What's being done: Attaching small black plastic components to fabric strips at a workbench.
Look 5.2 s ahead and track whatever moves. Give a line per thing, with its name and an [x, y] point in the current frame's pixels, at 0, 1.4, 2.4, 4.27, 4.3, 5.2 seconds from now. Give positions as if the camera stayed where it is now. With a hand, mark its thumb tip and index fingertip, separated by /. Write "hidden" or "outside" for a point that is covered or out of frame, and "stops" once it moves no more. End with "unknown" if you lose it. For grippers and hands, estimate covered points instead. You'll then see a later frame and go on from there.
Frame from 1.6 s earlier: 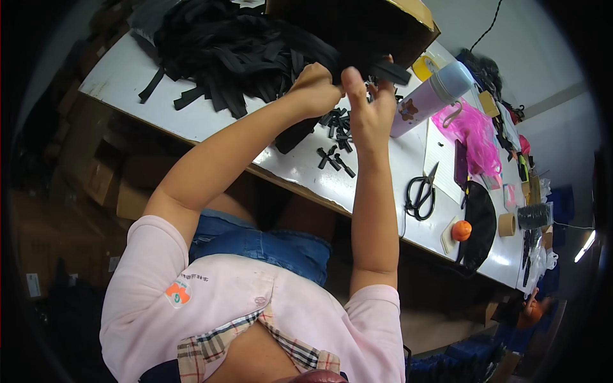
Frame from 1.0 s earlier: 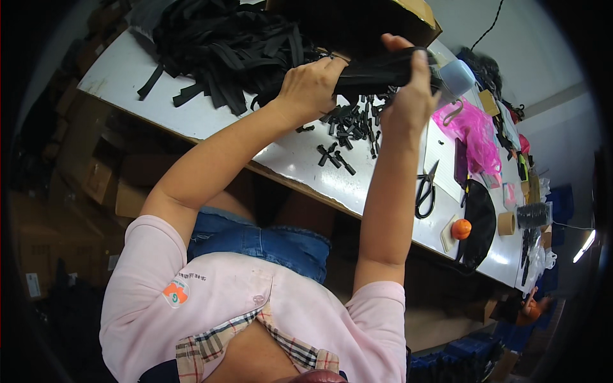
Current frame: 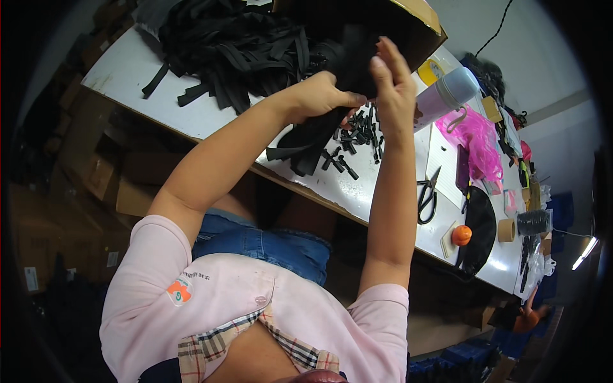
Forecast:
bundle of black zipper strips: [328, 107] [317, 111] [290, 141] [303, 167] [303, 166] [287, 155]
single black zipper strip: hidden hidden hidden [325, 193] [325, 192] [313, 188]
left hand: [364, 98]/[355, 104] [334, 80]/[342, 86] [307, 153]/[322, 141] [309, 176]/[316, 180] [309, 176]/[317, 180] [305, 173]/[304, 160]
right hand: [375, 58]/[378, 42] [338, 113]/[383, 84] [309, 188]/[307, 183] [337, 174]/[329, 183] [337, 174]/[328, 182] [320, 167]/[318, 164]

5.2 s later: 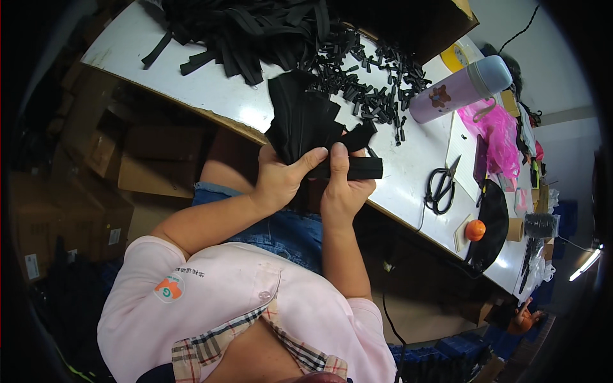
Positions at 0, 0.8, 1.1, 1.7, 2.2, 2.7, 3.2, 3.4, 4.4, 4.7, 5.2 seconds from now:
bundle of black zipper strips: [303, 129] [305, 139] [290, 116] [288, 125] [309, 152] [308, 181] [258, 131] [255, 124] [310, 149] [298, 147] [278, 140]
single black zipper strip: [330, 169] [326, 163] [338, 171] [313, 167] [318, 180] hidden hidden hidden hidden hidden hidden
heap of small black zipper sliders: [369, 77] [369, 77] [369, 77] [369, 77] [369, 77] [369, 77] [365, 77] [357, 72] [361, 80] stops
left hand: [322, 150]/[321, 136] [315, 143]/[324, 140] [303, 128]/[311, 132] [302, 137]/[303, 134] [297, 189]/[333, 159] [317, 210]/[325, 208] [276, 130]/[287, 132] [270, 107]/[283, 111] [314, 168]/[312, 147] [306, 170]/[311, 156] [284, 131]/[306, 140]
right hand: [339, 145]/[337, 142] [331, 139]/[323, 131] [364, 152]/[376, 127] [303, 148]/[308, 120] [306, 163]/[307, 127] [319, 152]/[326, 126] [325, 55]/[335, 53] [338, 72]/[341, 75] [321, 142]/[324, 147] [324, 152]/[322, 157] [294, 155]/[285, 166]

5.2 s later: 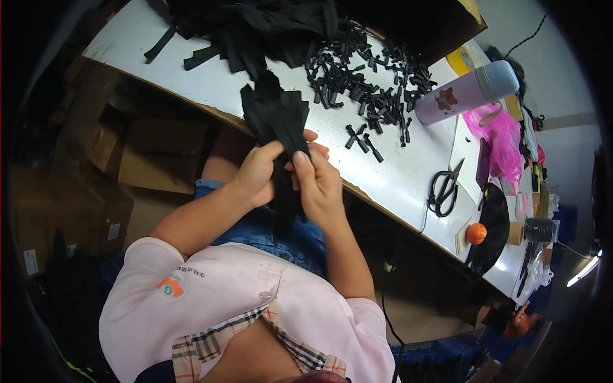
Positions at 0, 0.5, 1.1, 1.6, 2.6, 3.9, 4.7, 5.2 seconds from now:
bundle of black zipper strips: [284, 139] [212, 117] [255, 83] [259, 82] [301, 162] [293, 150] [300, 151] [294, 148]
small black zipper slider: hidden hidden hidden hidden hidden [364, 148] [321, 166] [325, 168]
left hand: [290, 130]/[311, 139] [215, 89]/[229, 99] [272, 97]/[278, 113] [271, 94]/[278, 109] [320, 180]/[316, 174] [315, 168]/[315, 155] [314, 172]/[316, 164] [315, 169]/[319, 151]
right hand: [299, 155]/[290, 165] [312, 142]/[322, 135] [387, 18]/[406, 11] [380, 25]/[397, 18] [336, 172]/[342, 160] [364, 147]/[368, 147] [328, 172]/[326, 164] [328, 173]/[330, 171]

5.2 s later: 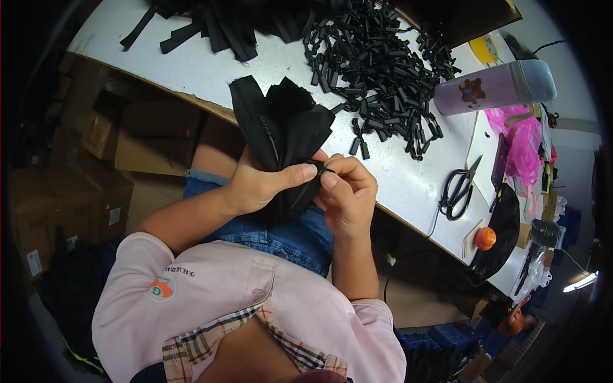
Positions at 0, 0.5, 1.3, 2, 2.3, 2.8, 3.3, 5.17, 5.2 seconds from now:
bundle of black zipper strips: [285, 144] [286, 149] [284, 148] [273, 142] [280, 188] [280, 144] [293, 145] [287, 151] [287, 151]
small black zipper slider: [324, 169] [320, 167] [311, 168] [308, 162] [313, 169] hidden hidden hidden hidden
small black zipper slider: [354, 146] [354, 146] [354, 146] [354, 146] [354, 146] [360, 138] [328, 159] [320, 162] [320, 162]
left hand: [310, 171]/[317, 147] [311, 172]/[318, 151] [306, 171]/[307, 159] [300, 168]/[306, 145] [305, 183]/[303, 160] [302, 161]/[305, 151] [316, 168]/[316, 150] [309, 166]/[318, 148] [309, 166]/[318, 148]
right hand: [327, 175]/[329, 172] [318, 174]/[324, 171] [311, 175]/[319, 166] [313, 172]/[310, 172] [316, 167]/[309, 169] [354, 126]/[362, 126] [335, 162]/[333, 154] [320, 172]/[318, 171] [319, 172]/[317, 172]

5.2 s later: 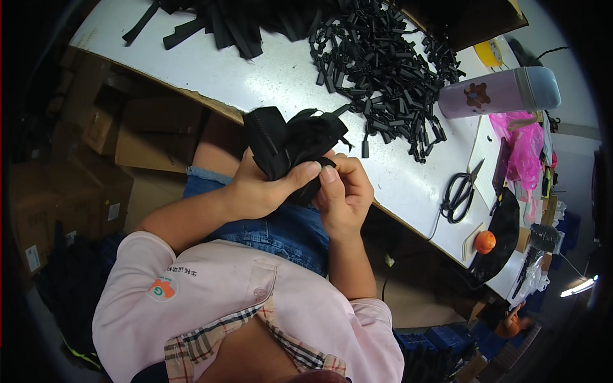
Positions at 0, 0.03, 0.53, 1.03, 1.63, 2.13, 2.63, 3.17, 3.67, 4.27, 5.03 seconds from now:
bundle of black zipper strips: [292, 151] [292, 151] [285, 146] [285, 142] [291, 223] [286, 146] [287, 141] [296, 147] [303, 157] [317, 167] [298, 151]
small black zipper slider: [326, 163] [326, 163] [319, 169] [312, 166] [323, 183] hidden hidden hidden hidden hidden hidden
small black zipper slider: hidden hidden hidden hidden hidden hidden [387, 156] [382, 157] [337, 168] stops
left hand: [314, 166]/[323, 148] [315, 167]/[324, 149] [313, 164]/[313, 149] [309, 171]/[311, 157] [317, 194]/[314, 180] [316, 162]/[319, 155] [315, 157]/[318, 147] [320, 162]/[322, 151] [328, 172]/[330, 163] [325, 174]/[324, 164] [325, 169]/[331, 151]
right hand: [325, 173]/[323, 172] [324, 173]/[322, 172] [312, 179]/[318, 171] [315, 166]/[324, 154] [327, 178]/[327, 180] [357, 154]/[358, 149] [389, 165]/[401, 153] [383, 172]/[386, 158] [341, 177]/[344, 164] [342, 176]/[343, 164] [340, 172]/[339, 172]

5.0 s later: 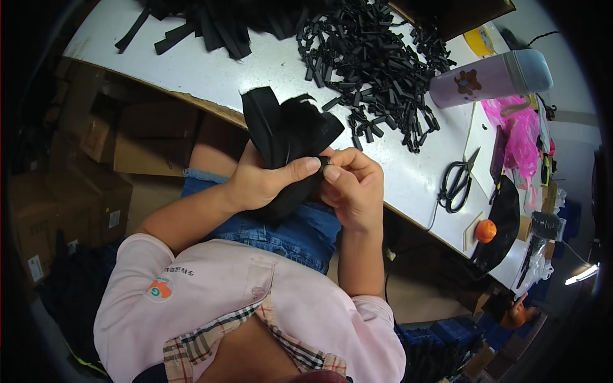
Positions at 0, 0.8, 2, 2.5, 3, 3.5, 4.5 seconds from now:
bundle of black zipper strips: [289, 146] [296, 150] [274, 130] [279, 150] [284, 205] [277, 133] [293, 145]
small black zipper slider: [325, 163] [324, 164] hidden [316, 165] [314, 177] hidden hidden
small black zipper slider: hidden hidden hidden hidden hidden [358, 105] [328, 155]
left hand: [316, 162]/[323, 144] [314, 167]/[321, 149] [303, 135]/[309, 143] [311, 175]/[312, 152] [306, 185]/[306, 170] [306, 146]/[303, 138] [318, 163]/[320, 151]
right hand: [332, 165]/[332, 164] [329, 167]/[324, 167] [317, 206]/[315, 199] [316, 172]/[317, 168] [317, 170]/[314, 172] [348, 125]/[352, 123] [329, 165]/[337, 155]

